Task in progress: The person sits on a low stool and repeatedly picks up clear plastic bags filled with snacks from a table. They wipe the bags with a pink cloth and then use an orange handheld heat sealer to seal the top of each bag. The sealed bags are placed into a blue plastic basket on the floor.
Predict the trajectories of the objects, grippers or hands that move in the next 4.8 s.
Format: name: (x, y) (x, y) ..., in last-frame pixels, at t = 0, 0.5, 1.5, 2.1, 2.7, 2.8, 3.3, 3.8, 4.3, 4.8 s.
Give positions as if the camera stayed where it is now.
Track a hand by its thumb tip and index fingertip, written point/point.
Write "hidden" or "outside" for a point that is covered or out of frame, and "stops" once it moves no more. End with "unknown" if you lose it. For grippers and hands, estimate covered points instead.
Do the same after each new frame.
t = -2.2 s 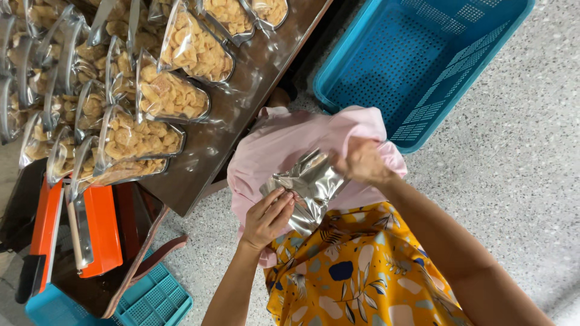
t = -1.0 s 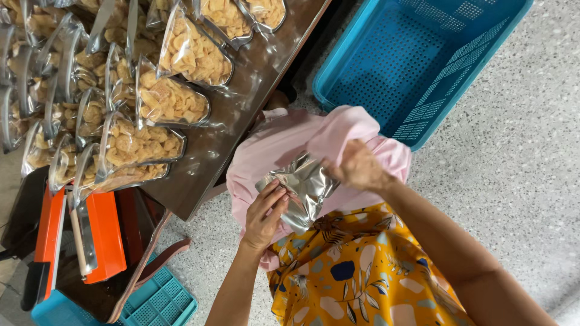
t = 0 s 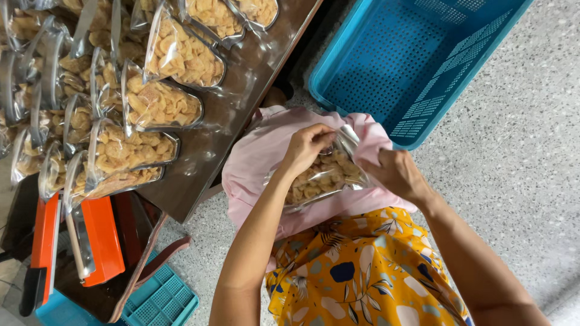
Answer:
pink cloth: (313, 172) (312, 181) (330, 181) (321, 179) (316, 186) (315, 186) (316, 188) (319, 189) (315, 175) (315, 175)
clear foil-backed snack bag: (319, 172) (316, 170) (319, 173) (319, 173) (321, 171) (320, 171) (321, 174) (320, 174) (319, 189) (317, 136)
left hand: (333, 138)/(333, 135) (325, 127)/(326, 121) (355, 134)/(327, 121) (344, 145)/(328, 114) (336, 137)/(333, 120) (334, 135)/(334, 123) (334, 127)/(332, 125) (334, 128)/(332, 127) (339, 163)/(342, 155) (318, 113)/(310, 109)
right hand: (359, 165)/(374, 166) (368, 175)/(380, 182) (399, 164)/(393, 154) (372, 170)/(369, 157) (346, 142)/(350, 128) (342, 141)/(345, 129) (346, 148)/(349, 142) (370, 175)/(370, 170) (392, 181)/(391, 151) (367, 115)/(367, 94)

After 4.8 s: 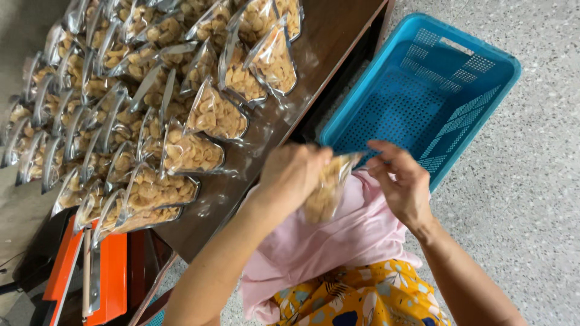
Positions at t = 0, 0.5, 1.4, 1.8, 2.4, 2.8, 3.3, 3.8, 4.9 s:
pink cloth: (326, 231) (326, 231) (326, 231) (326, 231) (308, 235) (312, 231) (288, 261) (346, 173) (345, 9)
clear foil-backed snack bag: (326, 186) (316, 124) (301, 35) stops
right hand: (371, 170)/(371, 153) (342, 193)/(338, 179) (341, 191)/(336, 178) (333, 195)/(331, 177) (360, 215)/(356, 206) (368, 230)/(367, 225) (346, 281)/(333, 230) (371, 171)/(367, 159) (380, 8)/(378, 4)

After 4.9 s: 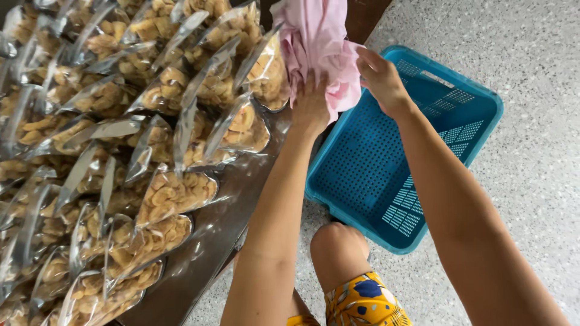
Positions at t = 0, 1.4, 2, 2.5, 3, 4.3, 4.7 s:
pink cloth: (319, 50) outside stops
blue plastic basket: (399, 149) (385, 163) (336, 209) outside outside outside outside
left hand: (325, 95)/(327, 65) (331, 221)/(308, 214) (280, 277)/(262, 275) outside outside outside outside
right hand: (360, 59)/(357, 50) (418, 199)/(425, 178) (422, 177)/(407, 160) (453, 291)/(445, 273) outside outside outside

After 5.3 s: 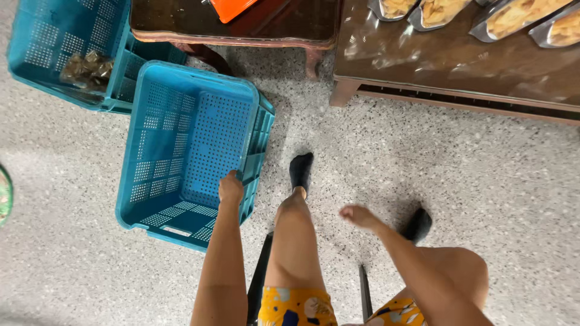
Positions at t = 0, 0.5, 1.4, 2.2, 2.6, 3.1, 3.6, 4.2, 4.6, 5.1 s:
clear foil-backed snack bag: (395, 8) (395, 8) (395, 8) (395, 8) (395, 8) (395, 8) (395, 8) (395, 8) outside (365, 3)
left hand: (241, 177)/(236, 168) (302, 81)/(302, 74) (360, 83)/(374, 60) (367, 65)/(378, 47) (374, 58)/(380, 41) (374, 55)/(373, 40) (378, 53)/(379, 31) (374, 12)/(360, 0) outside outside
right hand: (335, 215)/(335, 214) (332, 263)/(332, 263) (389, 80)/(387, 51) (392, 82)/(391, 56) (393, 83)/(389, 56) (393, 75)/(391, 49) (395, 78)/(392, 51) (414, 18)/(395, 23) outside (421, 11)/outside

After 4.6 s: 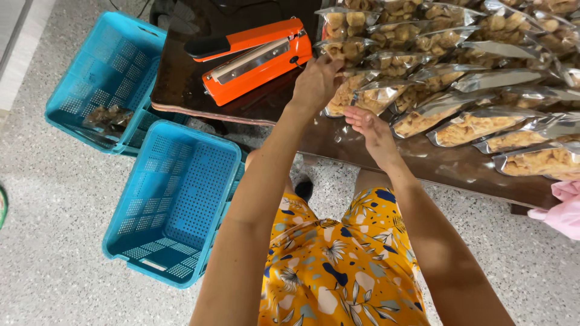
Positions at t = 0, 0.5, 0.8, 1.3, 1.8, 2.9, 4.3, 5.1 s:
clear foil-backed snack bag: (344, 91) (302, 119) (301, 145) (295, 140) (284, 139) (266, 106) (262, 95) (264, 96)
left hand: (342, 79)/(343, 60) (276, 97)/(279, 88) (263, 116)/(269, 113) (258, 107)/(263, 105) (248, 107)/(254, 106) (214, 12)/(209, 20) (215, 24)/(215, 36) (218, 26)/(220, 33)
right hand: (368, 115)/(351, 109) (331, 131)/(339, 104) (310, 165)/(309, 133) (301, 144)/(301, 129) (290, 135)/(290, 124) (266, 85)/(267, 86) (261, 72)/(260, 77) (261, 72)/(260, 77)

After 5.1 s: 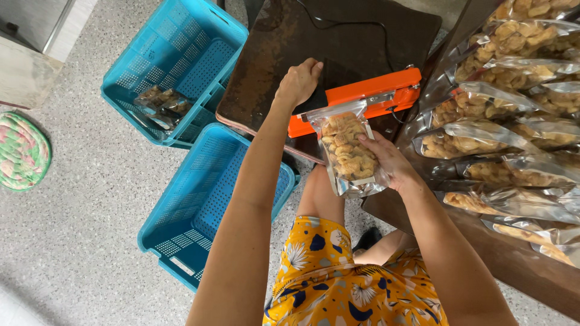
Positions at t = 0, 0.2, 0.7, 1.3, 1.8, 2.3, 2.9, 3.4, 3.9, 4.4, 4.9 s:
clear foil-backed snack bag: (348, 149) (349, 148) (348, 149) (346, 148) (346, 148) (349, 149) (348, 165) (312, 200) (214, 210) (237, 239) (236, 248)
left hand: (320, 63)/(316, 65) (319, 62)/(316, 65) (318, 59)/(314, 67) (320, 61)/(314, 69) (320, 61)/(311, 70) (320, 62)/(311, 69) (330, 48)/(334, 40) (292, 158)/(297, 158) (196, 220)/(201, 212) (233, 248)/(236, 237) (234, 256)/(239, 249)
right hand: (362, 137)/(354, 134) (362, 137)/(354, 133) (362, 136)/(353, 133) (364, 136)/(354, 132) (364, 136)/(354, 132) (365, 136)/(353, 132) (363, 164)/(352, 147) (322, 207)/(317, 172) (310, 188)/(307, 165) unknown

